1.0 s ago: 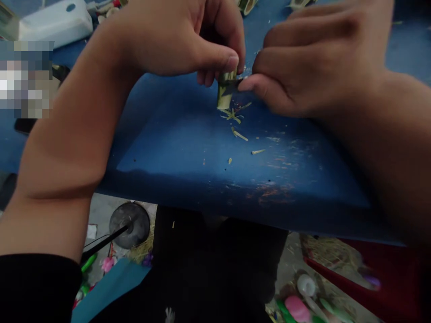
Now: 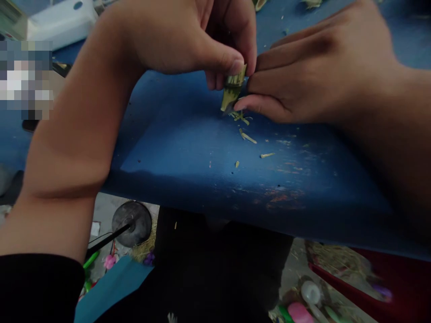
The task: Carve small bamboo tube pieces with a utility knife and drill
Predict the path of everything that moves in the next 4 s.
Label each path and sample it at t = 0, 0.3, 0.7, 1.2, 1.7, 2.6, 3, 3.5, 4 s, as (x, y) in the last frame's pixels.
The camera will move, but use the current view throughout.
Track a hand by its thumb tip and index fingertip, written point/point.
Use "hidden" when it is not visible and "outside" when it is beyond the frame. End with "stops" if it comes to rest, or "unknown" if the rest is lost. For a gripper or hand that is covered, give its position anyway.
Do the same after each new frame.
utility knife with red handle: (244, 92) (248, 78) (243, 79) (243, 79) (244, 96) (244, 96) (243, 102) (246, 92) (246, 80)
left hand: (226, 74)/(255, 74) (225, 76)/(251, 74) (217, 75)/(249, 74) (226, 79)/(249, 79) (228, 74)/(245, 76) (233, 67)/(236, 74) (233, 71)/(239, 76) (239, 68)/(242, 77) (236, 69)/(237, 81)
right hand: (242, 95)/(253, 91) (251, 76)/(289, 74) (245, 80)/(258, 85) (241, 81)/(269, 81) (238, 99)/(266, 94) (243, 91)/(268, 95) (238, 98)/(263, 97) (245, 86)/(265, 91) (244, 81)/(266, 85)

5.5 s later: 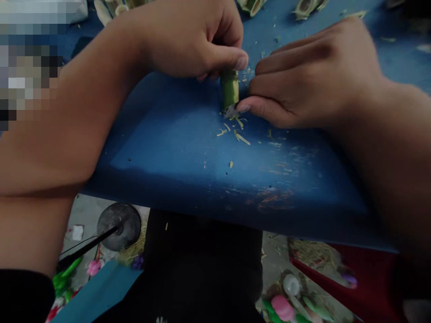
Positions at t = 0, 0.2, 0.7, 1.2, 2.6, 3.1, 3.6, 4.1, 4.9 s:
short green bamboo tube: (230, 88) (232, 87) (232, 93) (231, 94) (231, 94) (229, 96) (229, 97) (228, 99) (257, 38)
utility knife with red handle: (240, 105) (248, 76) (243, 76) (243, 80) (245, 97) (244, 83) (243, 88) (242, 89) outside
left hand: (240, 64)/(217, 81) (243, 63)/(212, 78) (256, 62)/(211, 79) (253, 64)/(215, 81) (248, 68)/(216, 76) (251, 70)/(218, 81) (249, 72)/(218, 81) (251, 76)/(220, 83) outside/(245, 35)
right hand: (241, 96)/(270, 98) (254, 68)/(289, 79) (247, 65)/(277, 79) (244, 70)/(259, 86) (241, 84)/(260, 99) (243, 75)/(265, 97) (242, 76)/(258, 95) (239, 77)/(258, 96) outside/(313, 28)

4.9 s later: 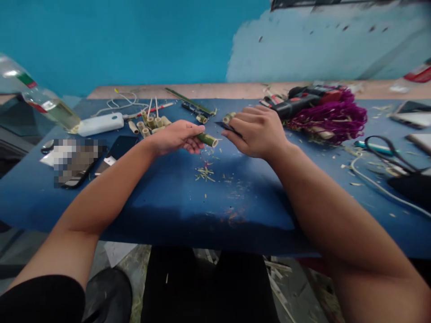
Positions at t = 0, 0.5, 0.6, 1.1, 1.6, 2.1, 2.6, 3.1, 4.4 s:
short green bamboo tube: (207, 140) (207, 115) (207, 115) (209, 119) (203, 116) (210, 116) (204, 117) stops
utility knife with red handle: (228, 128) (213, 126) (214, 126) (216, 126) (221, 115) (214, 127) (223, 115) (210, 128) (216, 125)
left hand: (208, 129)/(202, 139) (200, 120)/(206, 114) (201, 119)/(206, 117) (205, 118)/(205, 127) (203, 116)/(206, 122) (204, 116)/(207, 127) (202, 116)/(207, 127) (204, 115)/(202, 128) (199, 118)/(203, 122)
right hand: (221, 131)/(229, 135) (212, 130)/(215, 135) (211, 130)/(215, 134) (211, 129)/(216, 135) (223, 115)/(225, 127) (209, 129)/(214, 137) (225, 115)/(226, 129) (208, 128)/(212, 136) (211, 127)/(215, 138)

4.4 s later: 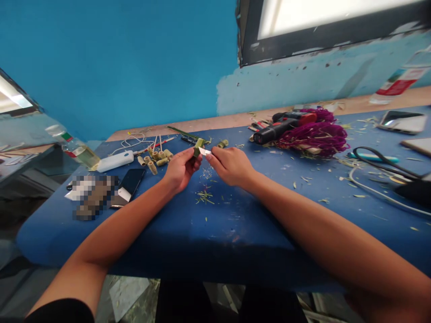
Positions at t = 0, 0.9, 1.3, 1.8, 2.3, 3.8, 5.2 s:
short green bamboo tube: (198, 147) (200, 150) (202, 148) (209, 153) (200, 147) stops
utility knife with red handle: (209, 153) (219, 142) (208, 155) (227, 132) (207, 155) stops
left hand: (194, 149)/(197, 153) (198, 149)/(204, 151) (198, 150)/(202, 156) (203, 152)/(207, 159) (198, 149)/(202, 156) (199, 151)/(200, 159) (197, 143)/(203, 163)
right hand: (204, 155)/(211, 164) (217, 144)/(225, 153) (204, 157)/(212, 165) (223, 137)/(228, 149) (203, 156)/(211, 166) (206, 154)/(215, 162) (205, 156)/(217, 166)

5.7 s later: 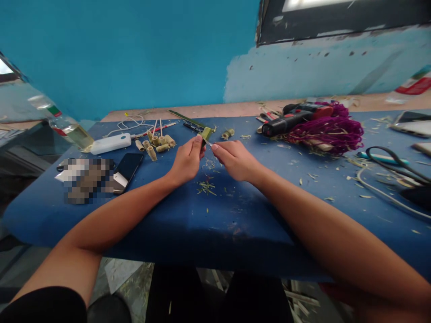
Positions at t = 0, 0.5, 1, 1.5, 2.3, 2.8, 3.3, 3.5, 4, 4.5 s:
short green bamboo tube: (207, 136) (206, 135) (205, 134) (207, 140) (205, 137) (207, 136) (202, 135) (206, 135) (211, 145) (208, 135)
utility knife with red handle: (213, 146) (234, 125) (211, 144) (226, 122) (217, 140) (211, 145) (211, 138) (243, 115) (231, 141) (214, 143)
right hand: (209, 145)/(220, 160) (229, 127)/(236, 141) (206, 144)/(217, 157) (223, 126)/(226, 138) (212, 139)/(223, 148) (207, 147)/(219, 158) (206, 138)/(215, 148) (234, 120)/(241, 136) (212, 132)/(213, 140) (211, 144)/(221, 153)

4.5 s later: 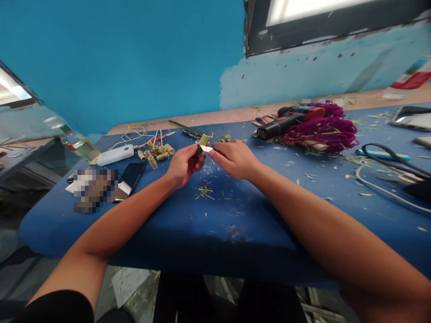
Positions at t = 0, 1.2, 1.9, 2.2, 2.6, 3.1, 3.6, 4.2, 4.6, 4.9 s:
short green bamboo tube: (203, 143) (205, 145) (200, 146) (202, 148) (204, 145) (205, 144) (203, 145) (207, 146) (207, 153) (203, 167)
utility knife with red handle: (209, 150) (210, 152) (231, 127) (226, 138) (212, 147) (213, 149) (219, 139) (217, 140) (232, 133) (219, 155)
left hand: (199, 145)/(201, 153) (201, 149)/(201, 156) (197, 147)/(203, 152) (200, 150)/(205, 154) (204, 148)/(207, 151) (203, 148)/(205, 157) (202, 149)/(206, 153) (205, 150)/(209, 154) (202, 154)/(199, 153) (203, 159)/(202, 163)
right hand: (206, 151)/(217, 159) (208, 153)/(216, 162) (228, 131)/(231, 142) (214, 139)/(219, 144) (208, 150)/(220, 157) (207, 151)/(218, 157) (218, 141)/(227, 152) (216, 141)/(223, 154) (228, 138)/(231, 138) (218, 155)/(224, 163)

